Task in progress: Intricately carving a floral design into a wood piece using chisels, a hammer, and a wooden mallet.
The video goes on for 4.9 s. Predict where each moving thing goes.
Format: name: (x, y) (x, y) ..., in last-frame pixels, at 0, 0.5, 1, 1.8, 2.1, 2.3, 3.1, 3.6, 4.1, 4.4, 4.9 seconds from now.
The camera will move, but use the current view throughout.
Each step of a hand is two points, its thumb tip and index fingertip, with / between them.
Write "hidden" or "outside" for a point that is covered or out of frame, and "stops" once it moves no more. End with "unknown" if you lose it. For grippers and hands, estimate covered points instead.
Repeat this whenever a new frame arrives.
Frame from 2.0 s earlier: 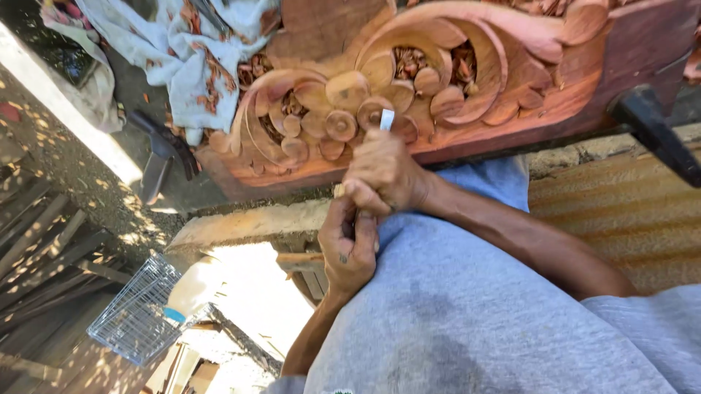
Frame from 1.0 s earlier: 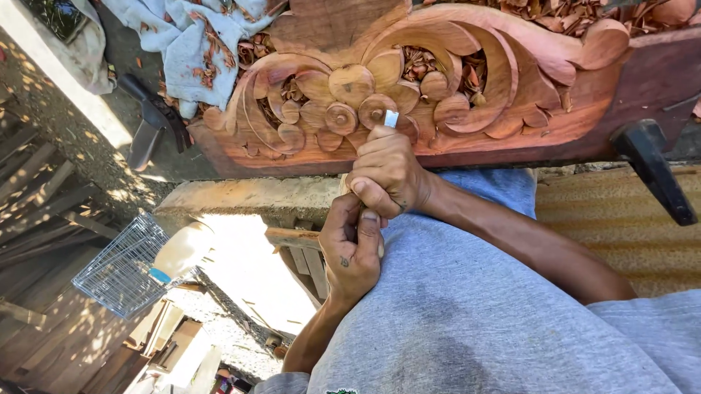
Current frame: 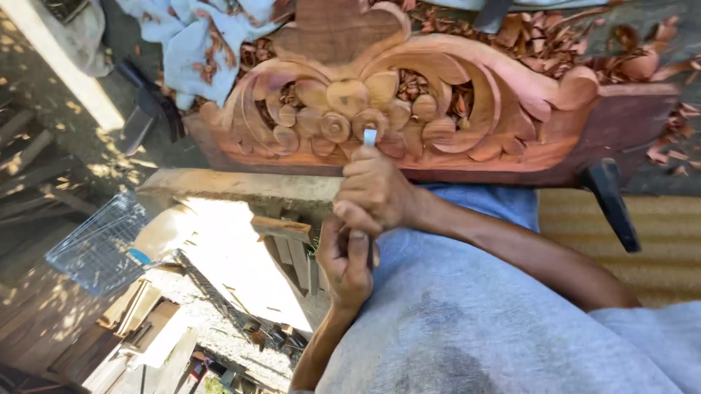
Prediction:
wooden-handled carving chisel: (356, 200) (372, 213) (362, 208) (376, 196) (377, 195) (377, 197) (370, 202) (363, 202) (360, 200) (359, 201) (338, 193)
left hand: (355, 224)/(358, 215) (365, 238)/(374, 224) (366, 231)/(371, 214) (390, 210)/(397, 206) (393, 209)/(401, 204) (396, 209)/(399, 203) (377, 218)/(386, 215) (373, 217)/(379, 216) (367, 221)/(377, 218) (369, 221)/(378, 220) (348, 214)/(345, 208)
right hand: (340, 202)/(353, 203) (348, 219)/(357, 200) (358, 244)/(353, 211) (371, 218)/(373, 203) (375, 219)/(373, 205) (374, 222)/(372, 208) (369, 222)/(372, 207) (360, 219)/(363, 207) (362, 222)/(366, 205) (358, 218)/(360, 206) (338, 209)/(349, 196)

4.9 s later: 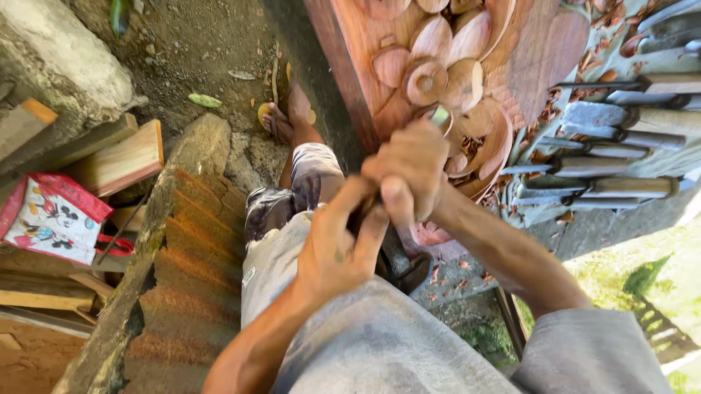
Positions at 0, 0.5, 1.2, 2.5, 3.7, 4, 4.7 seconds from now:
wooden-handled carving chisel: (389, 184) (379, 198) (396, 193) (424, 172) (545, 229) (516, 228) (526, 243)
left hand: (381, 215)/(381, 206) (367, 228)/(370, 209) (381, 214)/(387, 197) (419, 186)/(434, 167) (569, 242)/(557, 233) (561, 262)/(541, 252) (555, 262)/(545, 249)
right hand: (374, 200)/(370, 187) (374, 265)/(351, 183) (367, 238)/(369, 170) (380, 201)/(406, 132) (528, 255)/(527, 234) (479, 219)/(484, 238) (493, 244)/(506, 252)

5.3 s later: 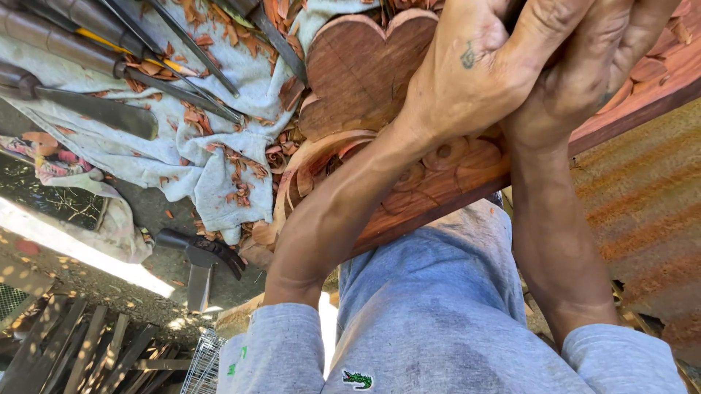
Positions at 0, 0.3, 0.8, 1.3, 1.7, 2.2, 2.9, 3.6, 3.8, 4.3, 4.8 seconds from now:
wooden-handled carving chisel: (520, 22) (509, 27) (472, 35) (463, 43) (463, 39) (454, 41) (456, 45) (448, 60) (386, 134) (370, 263) (387, 229)
left hand: outside/(582, 16) (556, 16)/(560, 19) (506, 19)/(509, 11) (485, 33)/(487, 29) (460, 58)/(459, 26) (470, 41)/(473, 32) (455, 61)/(456, 35) (441, 81)/(423, 35) (380, 171)/(350, 80) (366, 298)/(358, 265) (381, 246)/(384, 237)
right hand: (590, 27)/outside (556, 37)/outside (539, 33)/outside (526, 38)/outside (509, 43)/outside (516, 41)/outside (504, 46)/(497, 5) (488, 64)/(478, 11) (504, 100)/(475, 40) (357, 265)/(366, 233) (363, 224)/(381, 217)

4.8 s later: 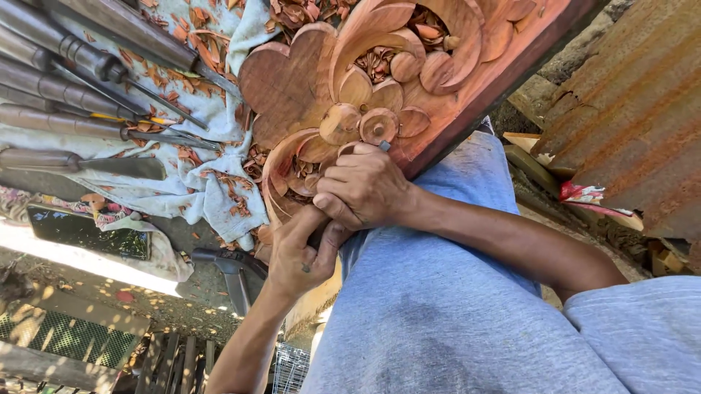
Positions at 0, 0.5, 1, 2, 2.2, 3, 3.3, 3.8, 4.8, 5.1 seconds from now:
wooden-handled carving chisel: (342, 206) (351, 200) (349, 204) (354, 203) (359, 198) (357, 204) (361, 200) (359, 192) (332, 246) (313, 219)
left hand: (341, 222)/(340, 213) (347, 217)/(346, 210) (347, 221)/(346, 217) (353, 223)/(353, 219) (355, 218)/(355, 213) (361, 220)/(358, 211) (362, 216)/(358, 195) (363, 220)/(362, 211) (334, 295)/(325, 253) (317, 247)/(314, 242)
right hand: (315, 205)/(336, 196) (322, 193)/(336, 194) (321, 198)/(337, 196) (328, 199)/(341, 198) (330, 195)/(346, 196) (336, 196)/(351, 197) (343, 188)/(357, 190) (343, 188)/(361, 188) (317, 240)/(336, 229) (294, 243)/(315, 214)

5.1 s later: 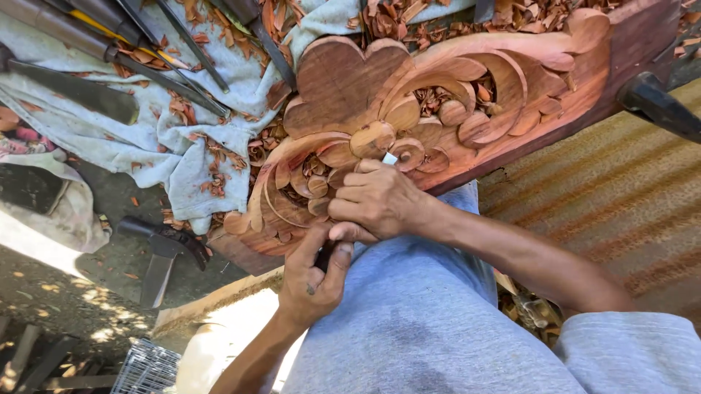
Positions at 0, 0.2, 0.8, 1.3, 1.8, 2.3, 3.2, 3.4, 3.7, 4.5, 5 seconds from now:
wooden-handled carving chisel: (349, 219) (351, 217) (348, 212) (351, 207) (348, 205) (430, 81) (605, 67) (599, 68) (604, 68) (608, 69) (615, 69)
left hand: (346, 246)/(344, 241) (348, 240)/(346, 236) (345, 231)/(346, 223) (347, 228)/(348, 220) (344, 228)/(345, 211) (458, 117)/(439, 51) (682, 71)/(673, 50) (672, 70)/(666, 56) (678, 75)/(670, 50) (682, 67)/(652, 65) (696, 74)/(675, 55)
right hand: (330, 238)/(351, 214) (330, 228)/(353, 215) (328, 212)/(347, 206) (334, 203)/(350, 202) (334, 211)/(345, 198) (465, 192)/(455, 145) (607, 70)/(641, 46) (614, 73)/(639, 46) (614, 79)/(638, 49) (646, 74)/(622, 69) (649, 76)/(604, 96)

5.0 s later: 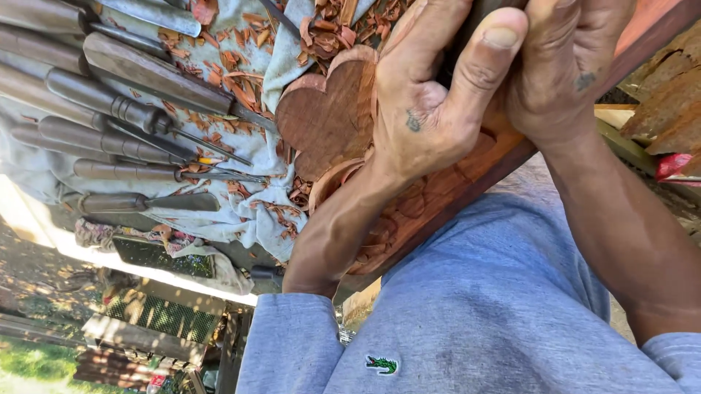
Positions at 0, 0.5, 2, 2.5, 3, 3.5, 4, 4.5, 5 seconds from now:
wooden-handled carving chisel: (469, 35) (469, 48) (276, 281) (267, 287) (354, 319) (393, 288) (393, 277) (393, 273) (387, 280)
left hand: (506, 34)/(496, 5) (478, 71)/(441, 15) (256, 282)/(260, 250) (261, 293)/(256, 260) (362, 371)/(332, 341) (416, 298)/(405, 288) (408, 289)/(411, 288) (412, 284)/(410, 284) (400, 294)/(403, 293)
right hand: (552, 3)/(530, 40) (535, 32)/outside (536, 9)/outside (465, 22)/(411, 3) (354, 328)/(345, 282) (398, 318)/(388, 291) (399, 298)/(395, 280) (396, 292)/(394, 280) (392, 295)/(391, 282)

